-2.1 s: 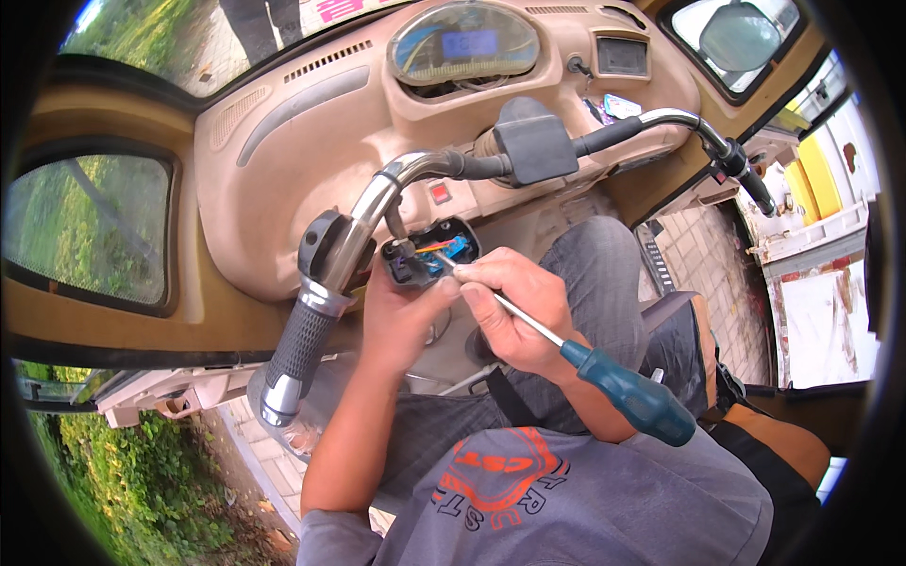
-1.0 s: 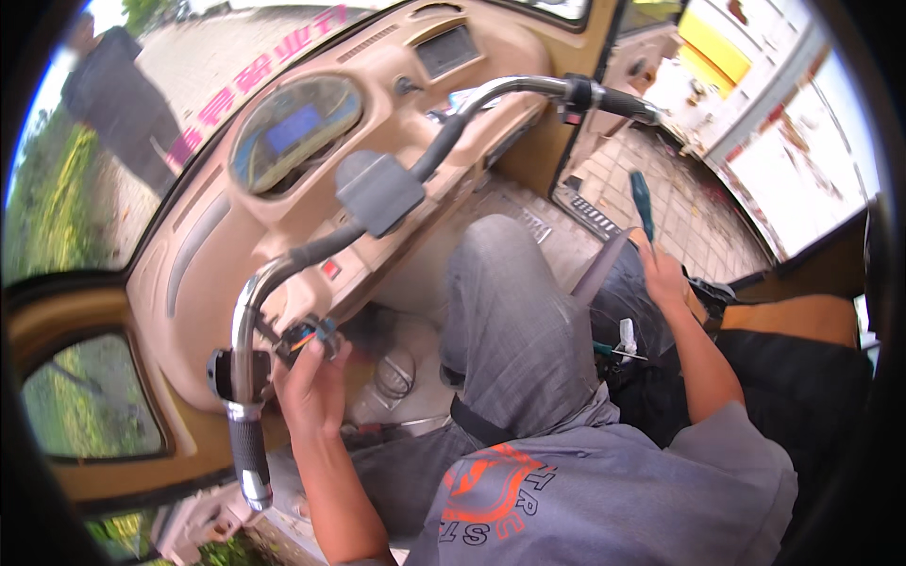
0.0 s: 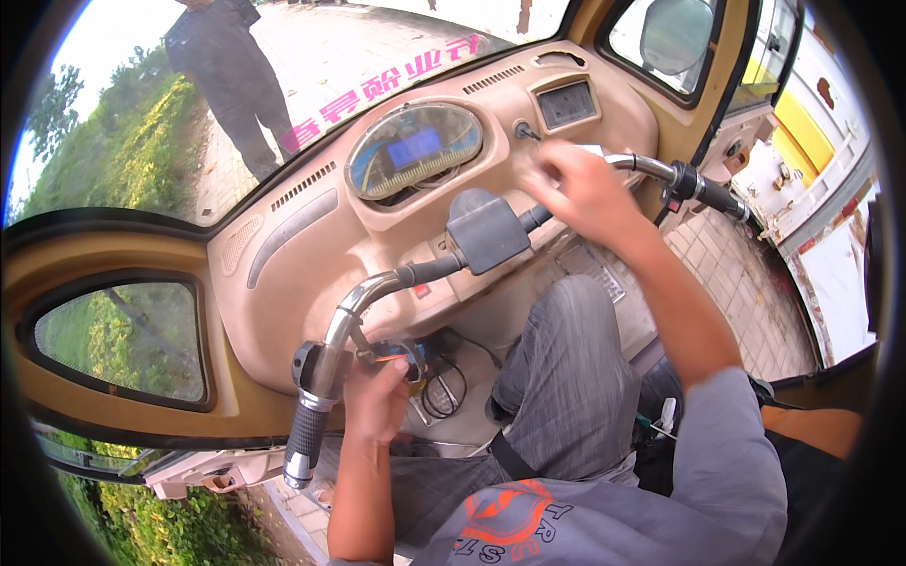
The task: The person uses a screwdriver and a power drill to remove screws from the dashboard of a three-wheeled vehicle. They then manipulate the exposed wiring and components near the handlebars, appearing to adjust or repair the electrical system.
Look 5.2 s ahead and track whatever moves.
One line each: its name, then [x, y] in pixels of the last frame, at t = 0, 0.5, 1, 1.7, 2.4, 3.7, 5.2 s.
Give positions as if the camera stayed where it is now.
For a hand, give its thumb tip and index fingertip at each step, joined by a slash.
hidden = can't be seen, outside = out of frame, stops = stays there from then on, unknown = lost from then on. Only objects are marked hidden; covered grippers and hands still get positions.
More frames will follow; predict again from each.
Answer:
oval instrument cluster: [413, 150] [411, 165] [262, 273] [387, 286] stops
left hand: [400, 361]/[387, 330] [363, 371]/[369, 355] [322, 330]/[314, 323] [286, 363]/[287, 354] [318, 259]/[317, 237] [392, 189]/[401, 166] [389, 195]/[389, 177]
right hand: [528, 188]/[540, 173] [430, 164]/[415, 126] [300, 257]/[298, 247] [438, 251]/[438, 216] [548, 172]/[534, 146] [529, 189]/[502, 169] [541, 190]/[507, 173]

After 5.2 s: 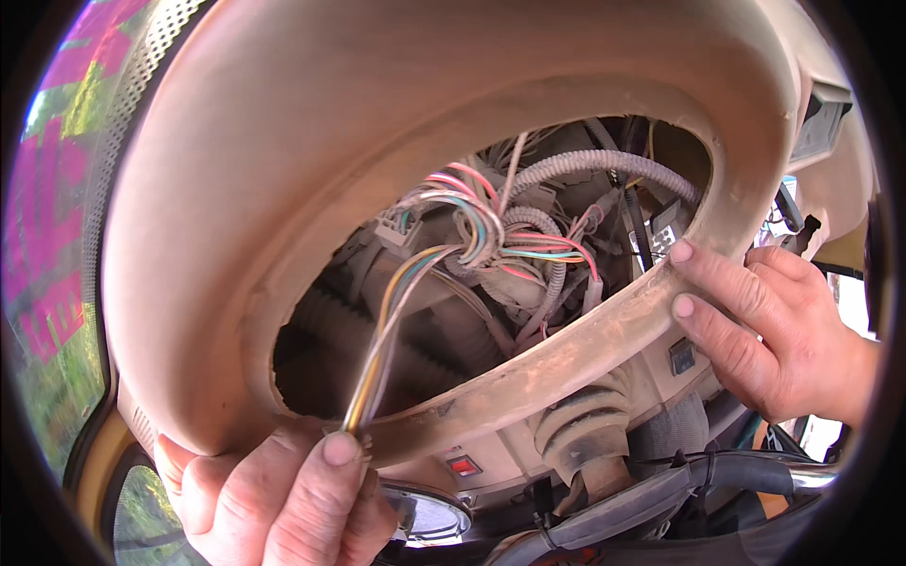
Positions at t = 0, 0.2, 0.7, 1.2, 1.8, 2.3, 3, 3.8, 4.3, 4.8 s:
wire bundle with white connector: [354, 436] [337, 454] [344, 487] [358, 436] [375, 463] hidden hidden [352, 403] stops
beige oval dashboard bezel: [474, 255] [475, 255] [481, 249] [468, 257] [470, 262] [504, 284] [509, 288] [510, 290] [532, 328] [532, 328]
left hand: [362, 471]/[339, 438] [353, 480]/[314, 443] [347, 501]/[346, 471] [353, 474]/[359, 443] [431, 522]/[448, 516] [505, 296]/[464, 304] [532, 304]/[522, 298] [480, 509]/[452, 486] outside outside
right hand: [731, 336]/[696, 297] [726, 337]/[693, 297] [725, 345]/[697, 299] [725, 339]/[697, 296] [724, 345]/[698, 296] [697, 356]/[673, 293] [687, 351]/[664, 293] [681, 340]/[652, 280] [834, 356]/[851, 293] unknown

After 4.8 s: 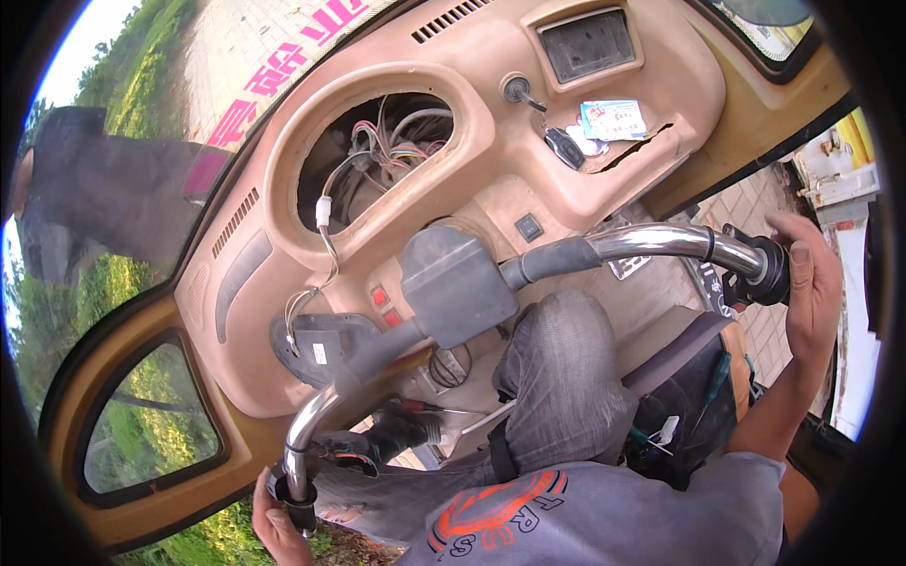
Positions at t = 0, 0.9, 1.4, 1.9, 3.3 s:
chrome handlebar with black grips: [459, 290] [460, 311] [459, 292] [469, 302] [473, 332]
left hand: [273, 508]/[264, 471] [283, 481]/[250, 456] [325, 500]/[305, 468] [326, 487]/[316, 470] [297, 441]/[300, 415]
right hand: [798, 243]/[778, 222] [789, 196]/[772, 181] [804, 183]/[784, 206] [799, 326]/[794, 325] [552, 479]/[541, 487]

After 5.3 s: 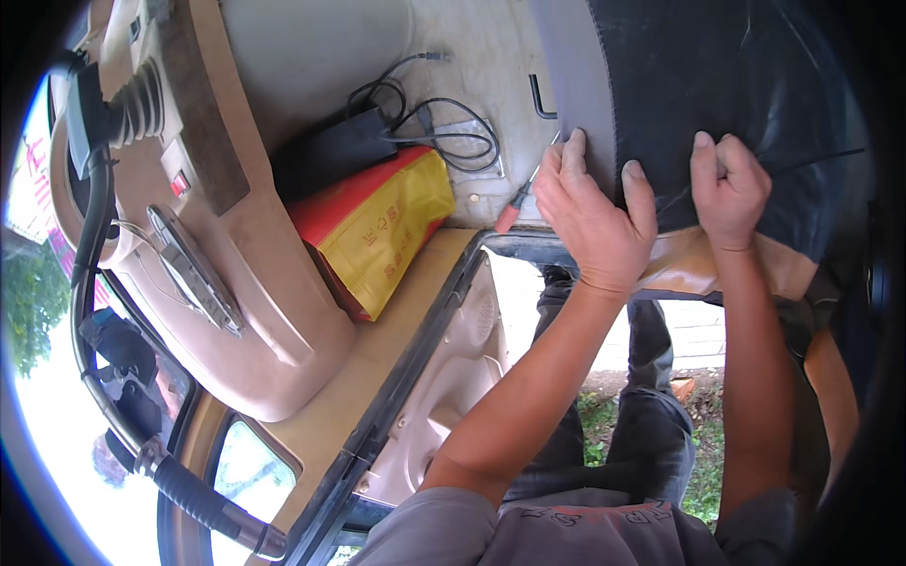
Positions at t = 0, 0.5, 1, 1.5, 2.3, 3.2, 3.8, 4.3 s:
left hand: [626, 168]/[569, 135] [624, 161]/[571, 128] [619, 163]/[567, 131] [619, 165]/[566, 131] [618, 147]/[565, 121] [599, 417]/[624, 391] outside [771, 532]/[784, 511]
right hand: [698, 130]/[718, 172] [693, 127]/[714, 167] [688, 128]/[708, 168] [689, 131]/[708, 168] [688, 118]/[706, 153] [627, 487]/[640, 447] unknown

